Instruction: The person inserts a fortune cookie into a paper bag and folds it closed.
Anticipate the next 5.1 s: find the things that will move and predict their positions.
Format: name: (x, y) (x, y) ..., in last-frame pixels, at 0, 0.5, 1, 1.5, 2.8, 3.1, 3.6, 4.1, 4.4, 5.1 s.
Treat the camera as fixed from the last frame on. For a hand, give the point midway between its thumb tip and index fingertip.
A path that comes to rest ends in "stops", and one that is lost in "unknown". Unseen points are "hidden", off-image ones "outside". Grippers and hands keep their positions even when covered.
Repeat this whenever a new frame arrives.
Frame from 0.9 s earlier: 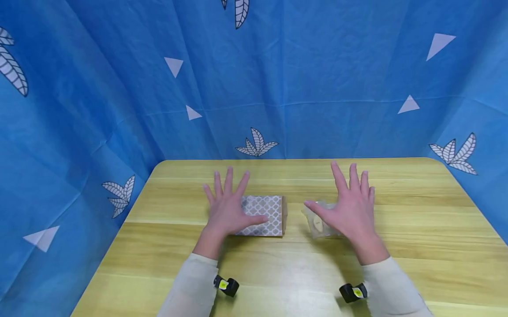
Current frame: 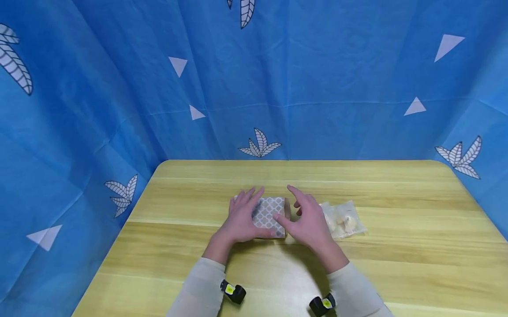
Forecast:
right hand: (283, 200) (278, 211) (284, 215) (284, 219) (283, 226) (281, 227) (279, 227) (275, 214) (274, 211) (275, 216)

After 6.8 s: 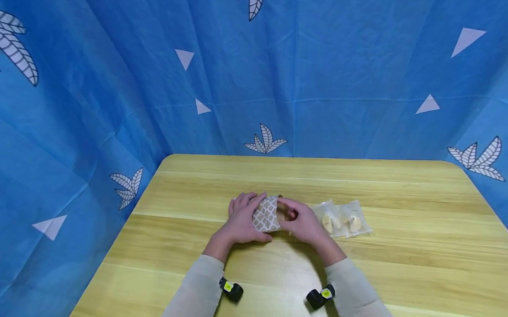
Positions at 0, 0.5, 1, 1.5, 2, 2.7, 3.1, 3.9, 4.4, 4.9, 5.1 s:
fortune cookie in clear wrapper: (329, 219) (329, 219) (329, 219) (329, 219) (331, 220) (329, 218) (329, 218) (321, 213) (303, 214) (297, 215) (295, 216)
right hand: (277, 211) (282, 209) (292, 208) (314, 205) (331, 218) (330, 215) (330, 217) (325, 211) (307, 212) (300, 213) (298, 213)

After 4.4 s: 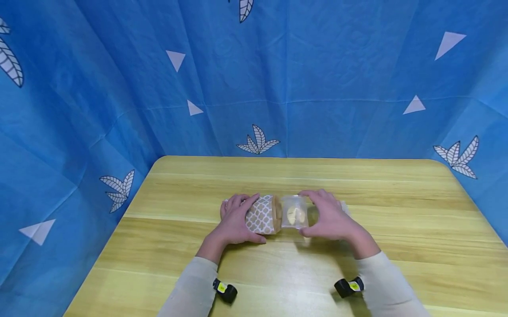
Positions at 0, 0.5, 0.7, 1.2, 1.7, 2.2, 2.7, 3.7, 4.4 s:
fortune cookie in clear wrapper: (295, 213) (289, 214) (288, 215) (283, 216) (282, 217) (278, 216) (278, 216) hidden hidden
right hand: (300, 211) (293, 212) (291, 212) (285, 214) (291, 213) (286, 214) (282, 213) (276, 223) (311, 214)

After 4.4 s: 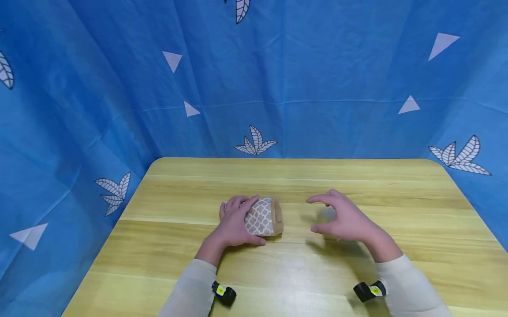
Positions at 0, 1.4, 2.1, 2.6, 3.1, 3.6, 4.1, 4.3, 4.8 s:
fortune cookie in clear wrapper: (330, 216) (330, 216) (330, 216) (334, 220) (335, 221) (328, 219) (304, 218) (297, 219) (285, 218)
right hand: (309, 214) (342, 217) (343, 219) (339, 221) (339, 221) (332, 219) (310, 217) (304, 217) (293, 216)

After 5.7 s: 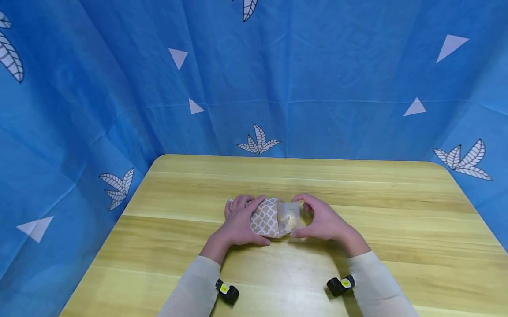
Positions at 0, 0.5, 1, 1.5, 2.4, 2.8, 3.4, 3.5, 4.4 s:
right hand: (292, 217) (287, 217) (287, 216) (290, 215) (288, 213) (293, 215) (285, 216) stops

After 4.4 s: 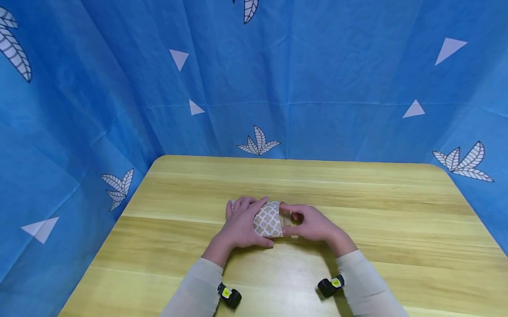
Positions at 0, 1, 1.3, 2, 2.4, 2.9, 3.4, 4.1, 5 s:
grey and white patterned paper bag: (264, 220) (266, 242) (268, 236) (283, 220) (285, 223) (284, 227) stops
left hand: (273, 218) (266, 216) (265, 208) (275, 204) (280, 205) (277, 203) (277, 202) (276, 204) (280, 206)
right hand: (281, 217) (293, 221) (292, 216) (300, 217) (295, 215) (294, 214) (297, 211) stops

